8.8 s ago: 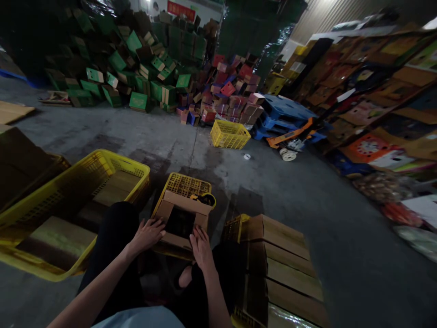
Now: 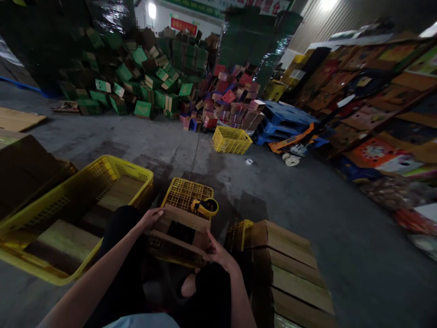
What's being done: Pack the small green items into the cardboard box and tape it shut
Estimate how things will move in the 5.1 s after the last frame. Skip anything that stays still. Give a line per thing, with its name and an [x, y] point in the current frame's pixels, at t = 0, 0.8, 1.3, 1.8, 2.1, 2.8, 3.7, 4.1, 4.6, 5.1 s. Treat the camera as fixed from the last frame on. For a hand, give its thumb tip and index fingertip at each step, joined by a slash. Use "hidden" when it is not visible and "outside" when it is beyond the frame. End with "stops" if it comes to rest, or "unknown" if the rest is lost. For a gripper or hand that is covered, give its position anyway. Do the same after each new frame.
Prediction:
left hand: [166, 211]/[166, 211] [163, 208]/[167, 212] [162, 225]/[167, 211] [164, 219]/[167, 211] [165, 218]/[167, 211] [167, 217]/[167, 210] [170, 215]/[168, 210] [170, 215]/[169, 210] [170, 215]/[169, 210] [164, 227]/[168, 214]
right hand: [205, 259]/[207, 231] [205, 250]/[207, 229] [205, 248]/[207, 229] [206, 245]/[207, 229] [211, 233]/[207, 229] [210, 232]/[206, 229] [208, 236]/[207, 226] [204, 243]/[203, 232] stops

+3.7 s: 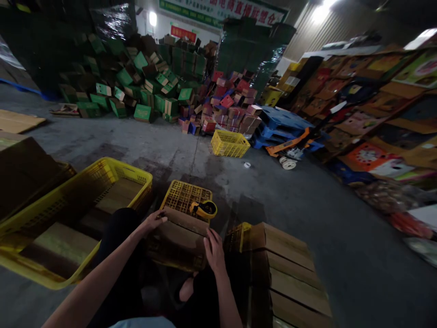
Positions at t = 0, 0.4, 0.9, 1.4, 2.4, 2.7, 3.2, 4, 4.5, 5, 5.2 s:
left hand: [168, 218]/[167, 212] [168, 217]/[167, 212] [168, 217]/[168, 212] [162, 229]/[166, 216] [164, 227]/[167, 220] [164, 227]/[166, 219] [165, 226]/[168, 220] [167, 229]/[167, 220] [168, 230]/[167, 218] stops
right hand: [206, 238]/[206, 229] [202, 246]/[202, 234] [201, 244]/[201, 235] [201, 244]/[200, 236] [202, 244]/[201, 235] [201, 244]/[200, 235] [200, 244]/[200, 234] [198, 247]/[199, 235] stops

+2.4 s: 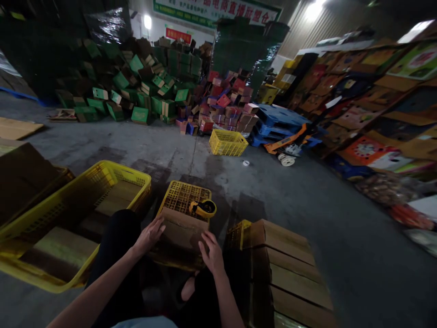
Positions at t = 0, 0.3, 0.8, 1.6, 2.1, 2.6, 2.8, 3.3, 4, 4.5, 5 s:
left hand: [163, 227]/[166, 220] [164, 227]/[165, 219] [164, 226]/[168, 220] [166, 229]/[167, 220] [167, 230]/[166, 218] [168, 231]/[165, 218] [169, 232]/[166, 218] [171, 233]/[168, 217] [167, 237]/[166, 222] [170, 234]/[167, 220] [172, 236]/[168, 221]

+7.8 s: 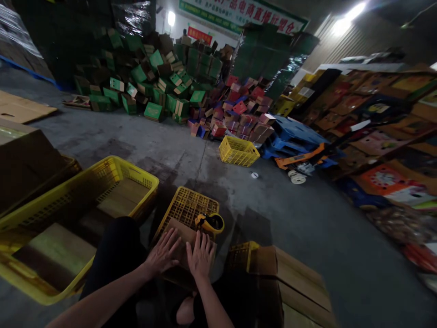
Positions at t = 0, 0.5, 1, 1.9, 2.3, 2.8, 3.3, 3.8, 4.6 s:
brown cardboard box: [184, 249] [188, 252] [188, 249] [177, 256] stops
yellow tape dispenser: [212, 223] [210, 223] [207, 220] [189, 242] [189, 240] [188, 241] [185, 240] [191, 242] [190, 244]
left hand: [177, 260]/[181, 238] [179, 263]/[181, 238] [178, 261]/[180, 237] [175, 253]/[179, 234] [171, 223]/[173, 234] [177, 226]/[173, 229] [174, 224]/[169, 227] [158, 216]/[155, 218] [150, 218]/[151, 217]
right hand: [188, 243]/[198, 232] [209, 229]/[211, 224] [207, 223]/[210, 221] [189, 237]/[188, 240] [187, 237]/[187, 240] [186, 239]/[187, 242] [182, 236]/[189, 244] [186, 237]/[192, 247] [184, 236]/[194, 246]

